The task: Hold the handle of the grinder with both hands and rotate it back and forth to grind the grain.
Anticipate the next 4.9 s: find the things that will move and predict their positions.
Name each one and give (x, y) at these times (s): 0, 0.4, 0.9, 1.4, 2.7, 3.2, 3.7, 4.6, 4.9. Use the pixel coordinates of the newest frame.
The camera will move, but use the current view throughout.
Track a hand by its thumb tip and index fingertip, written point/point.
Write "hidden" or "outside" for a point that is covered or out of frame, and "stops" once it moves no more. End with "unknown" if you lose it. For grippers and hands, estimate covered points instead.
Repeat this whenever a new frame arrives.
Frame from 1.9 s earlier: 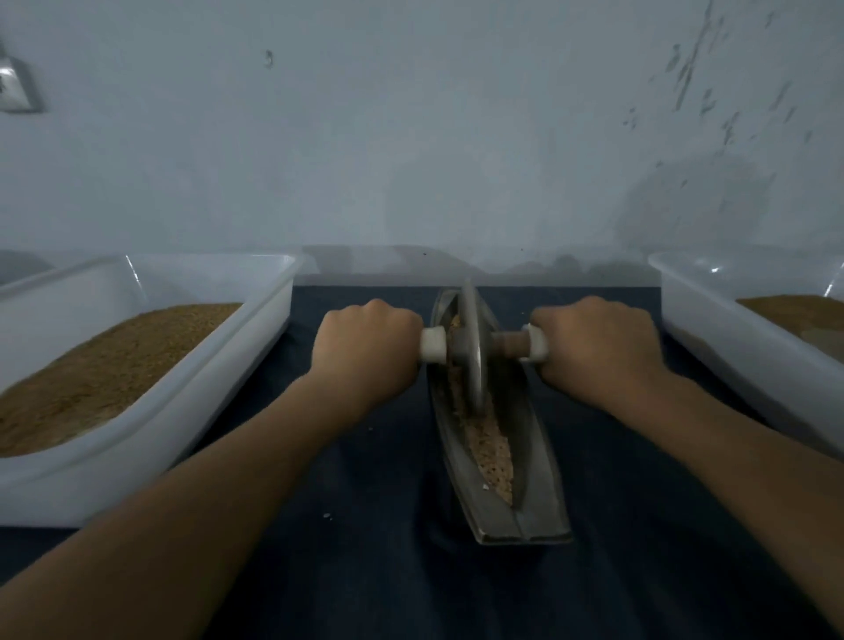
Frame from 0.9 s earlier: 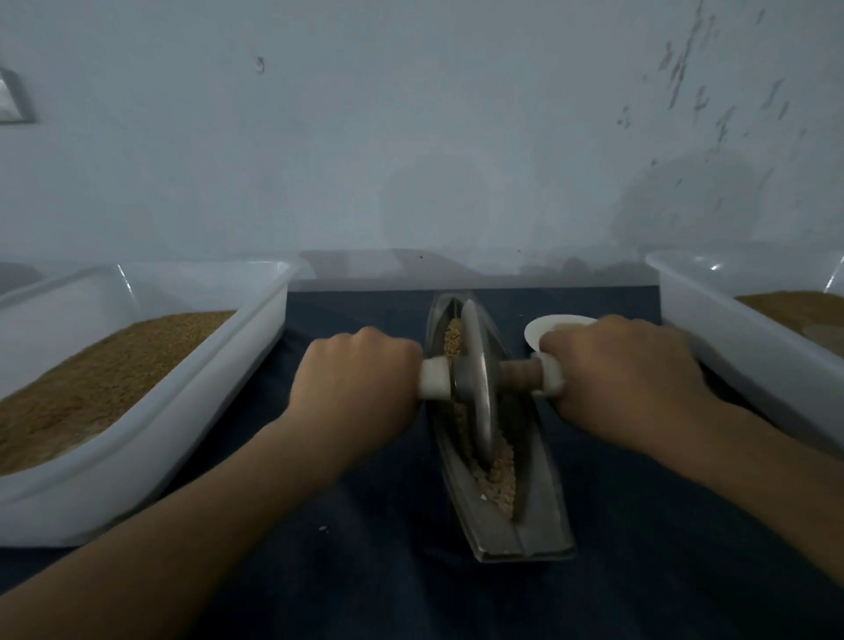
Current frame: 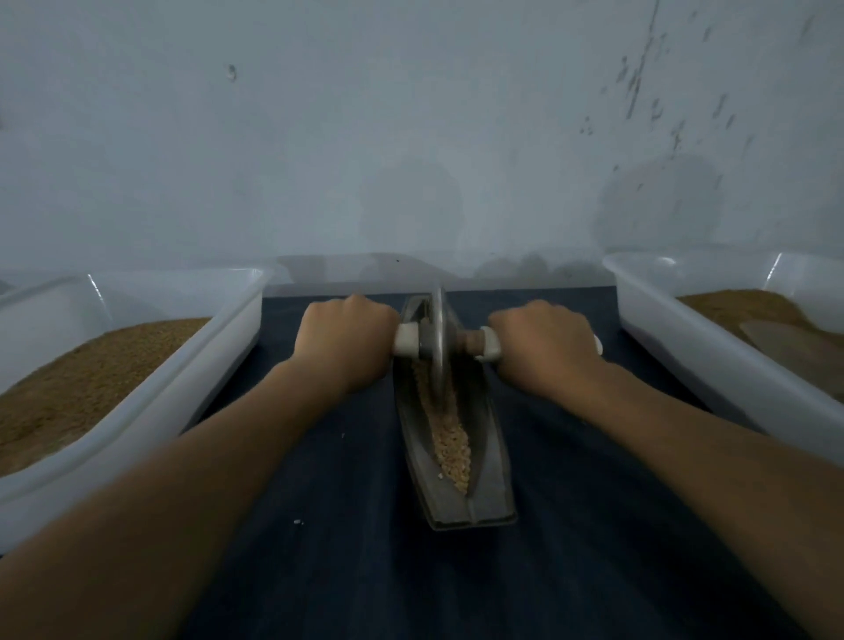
metal grinding wheel with handles: (439, 342) (435, 333) (434, 345) (441, 369) (437, 337) (441, 346) (437, 339) (446, 391) (444, 333)
left hand: (379, 350)/(378, 344) (374, 331)/(378, 329) (378, 353)/(366, 350) (363, 372)/(355, 368) (376, 339)/(368, 339) (373, 348)/(364, 347) (371, 349)/(366, 352) (357, 402)/(350, 395) (374, 327)/(373, 332)
right hand: (500, 355)/(513, 353) (484, 339)/(494, 335) (491, 349)/(507, 345) (512, 362)/(527, 356) (498, 340)/(506, 338) (493, 342)/(512, 344) (488, 342)/(506, 343) (527, 391)/(545, 378) (495, 344)/(500, 344)

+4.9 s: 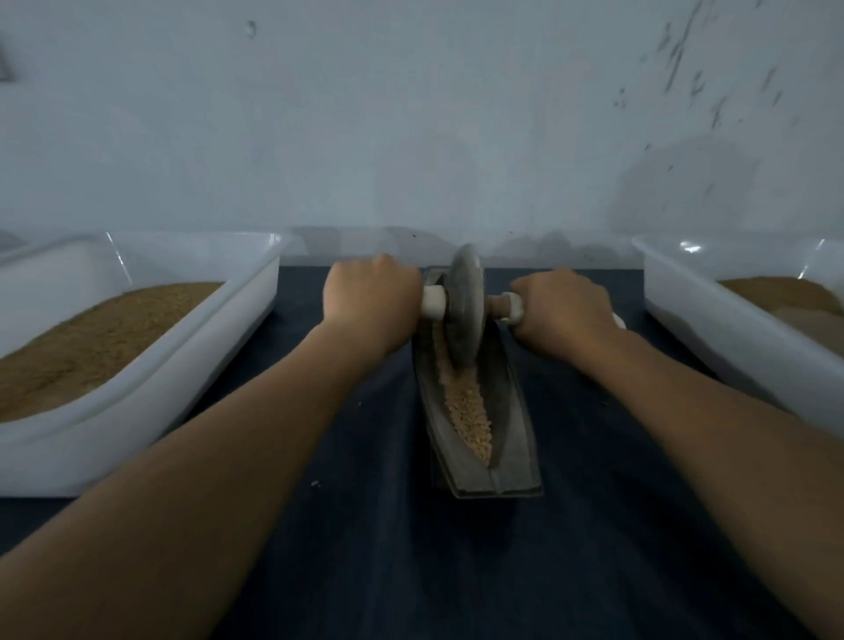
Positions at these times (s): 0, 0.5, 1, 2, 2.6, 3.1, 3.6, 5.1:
metal grinding wheel with handles: (464, 305) (456, 314) (467, 340) (477, 361) (471, 363) (469, 349) (464, 341) (454, 309)
left hand: (393, 295)/(392, 301) (388, 310)/(387, 313) (382, 340)/(373, 338) (368, 368)/(372, 354) (378, 373)/(372, 358) (386, 361)/(382, 347) (395, 346)/(383, 343) (386, 313)/(379, 318)
right hand: (516, 319)/(522, 318) (520, 315)/(529, 316) (546, 346)/(561, 340) (557, 368)/(581, 354) (561, 380)/(577, 360) (546, 366)/(563, 354) (539, 351)/(555, 346) (523, 306)/(526, 307)

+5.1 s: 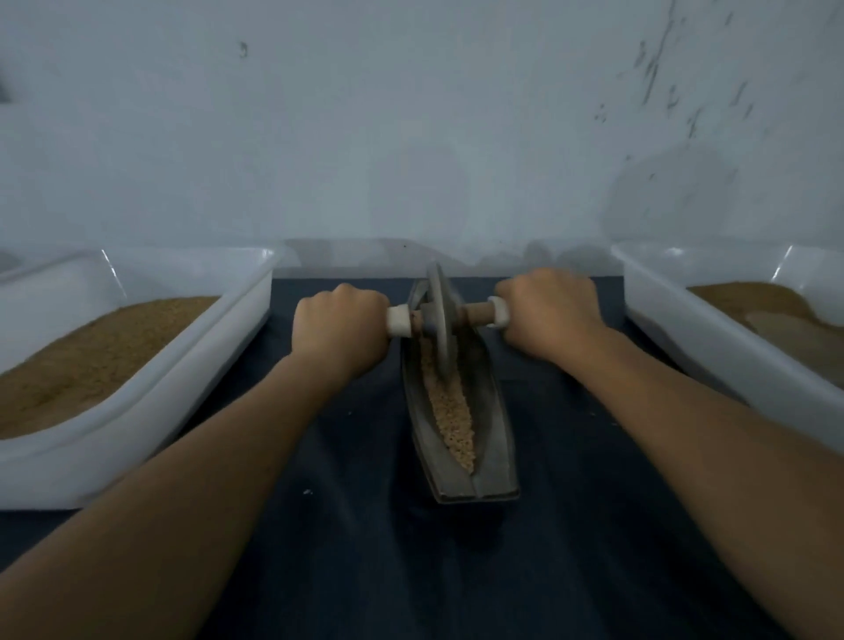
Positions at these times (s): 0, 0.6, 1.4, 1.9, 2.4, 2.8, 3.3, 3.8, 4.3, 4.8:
metal grinding wheel with handles: (440, 319) (443, 319) (451, 369) (448, 352) (441, 335) (445, 316) (445, 346) (440, 356) (450, 367) (445, 364)
left hand: (376, 324)/(369, 330) (380, 327)/(370, 325) (363, 384)/(350, 378) (373, 357)/(364, 353) (371, 346)/(364, 345) (379, 313)/(375, 312) (368, 355)/(363, 351) (370, 361)/(363, 363) (358, 379)/(352, 368) (356, 370)/(343, 366)
right hand: (507, 316)/(509, 316) (509, 321)/(518, 326) (542, 355)/(568, 363) (531, 350)/(544, 349) (515, 335)/(530, 336) (506, 320)/(517, 321) (524, 345)/(536, 343) (523, 343)/(534, 345) (532, 368)/(553, 362) (532, 356)/(552, 352)

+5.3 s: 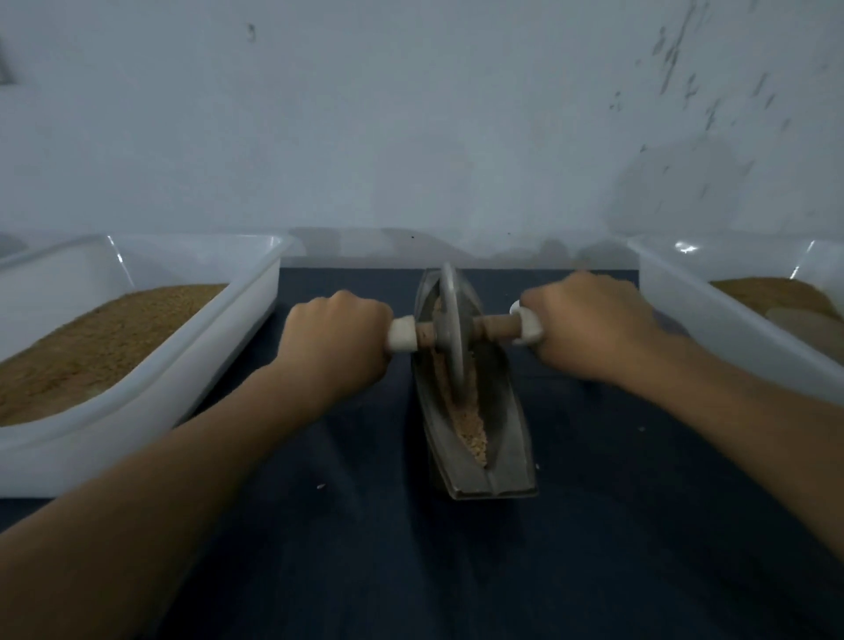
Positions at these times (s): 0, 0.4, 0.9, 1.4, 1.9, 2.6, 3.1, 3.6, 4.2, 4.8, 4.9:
metal grinding wheel with handles: (452, 330) (449, 303) (457, 307) (457, 329) (468, 339) (456, 308) (456, 325) (459, 327) (457, 325) (457, 314) (448, 303)
left hand: (377, 339)/(371, 339) (382, 305)/(378, 307) (387, 304)/(382, 301) (377, 333)/(371, 335) (382, 331)/(380, 330) (392, 309)/(387, 308) (388, 320)/(386, 320) (386, 334)/(388, 331) (383, 331)/(386, 331) (393, 317)/(394, 314) (393, 310)/(394, 306)
right hand: (529, 329)/(541, 329) (515, 299)/(522, 300) (521, 314)/(534, 315) (527, 329)/(544, 330) (533, 339)/(547, 340) (515, 311)/(520, 308) (516, 326)/(525, 322) (518, 333)/(533, 331) (504, 327)/(524, 325) (507, 319)/(518, 317) (499, 310)/(505, 306)

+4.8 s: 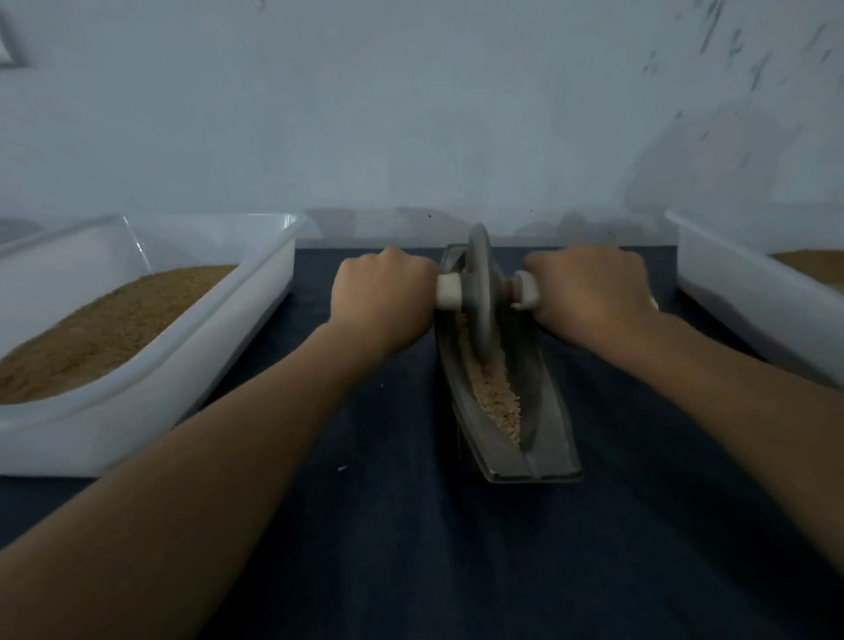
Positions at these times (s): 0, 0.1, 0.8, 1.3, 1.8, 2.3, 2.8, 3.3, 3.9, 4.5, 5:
metal grinding wheel with handles: (481, 292) (472, 280) (479, 306) (477, 285) (470, 283) (478, 295) (488, 299) (490, 324) (494, 317) (482, 298) (489, 309)
left hand: (414, 295)/(414, 293) (413, 288)/(414, 284) (410, 306)/(410, 300) (410, 290)/(407, 287) (407, 291)/(400, 292) (403, 290)/(399, 290) (398, 298)/(400, 295) (392, 315)/(392, 315) (399, 310)/(401, 303) (405, 300)/(400, 294) (401, 314)/(401, 306)
right hand: (535, 296)/(547, 294) (526, 287)/(533, 283) (545, 312)/(553, 307) (538, 296)/(546, 294) (532, 284)/(537, 276) (543, 307)/(549, 302) (553, 314)/(562, 310) (554, 325)/(575, 318) (551, 318)/(570, 314) (535, 300)/(549, 297) (551, 318)/(568, 315)

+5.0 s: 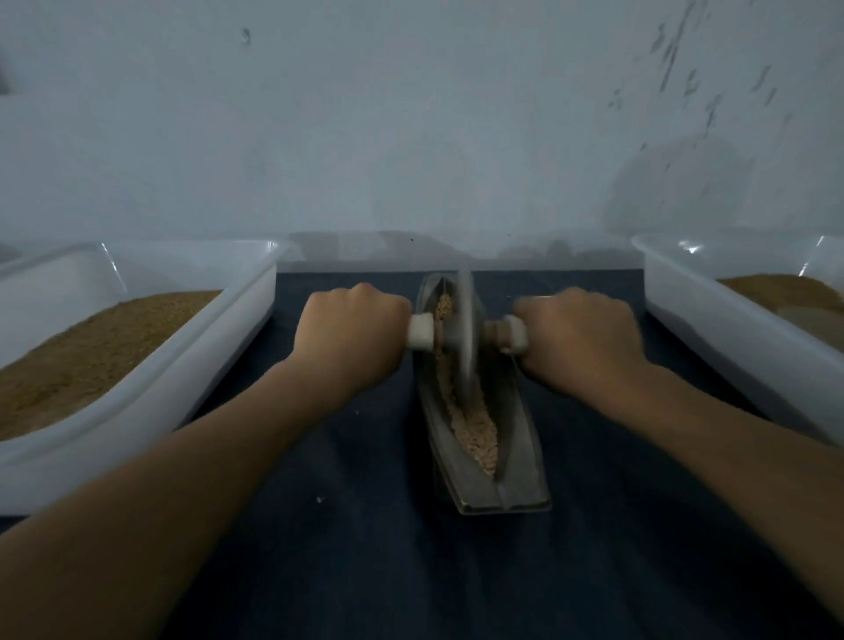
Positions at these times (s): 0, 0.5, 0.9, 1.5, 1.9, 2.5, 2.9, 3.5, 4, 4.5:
metal grinding wheel with handles: (466, 334) (471, 361) (461, 339) (467, 344) (441, 302) (464, 312) (457, 297) (457, 305) (456, 305) (459, 321)
left hand: (381, 339)/(380, 332) (370, 362)/(370, 353) (382, 354)/(378, 341) (375, 354)/(376, 345) (388, 315)/(381, 314) (389, 316)/(389, 310) (395, 299)/(390, 296) (392, 306)/(391, 308) (394, 304)/(393, 303) (387, 320)/(388, 317)
right hand: (525, 342)/(541, 339) (539, 360)/(555, 346) (530, 347)/(543, 340) (532, 359)/(548, 348) (499, 307)/(505, 302) (510, 328)/(527, 325) (499, 306)/(508, 302) (506, 311)/(514, 312) (507, 310)/(513, 308) (506, 318)/(517, 318)

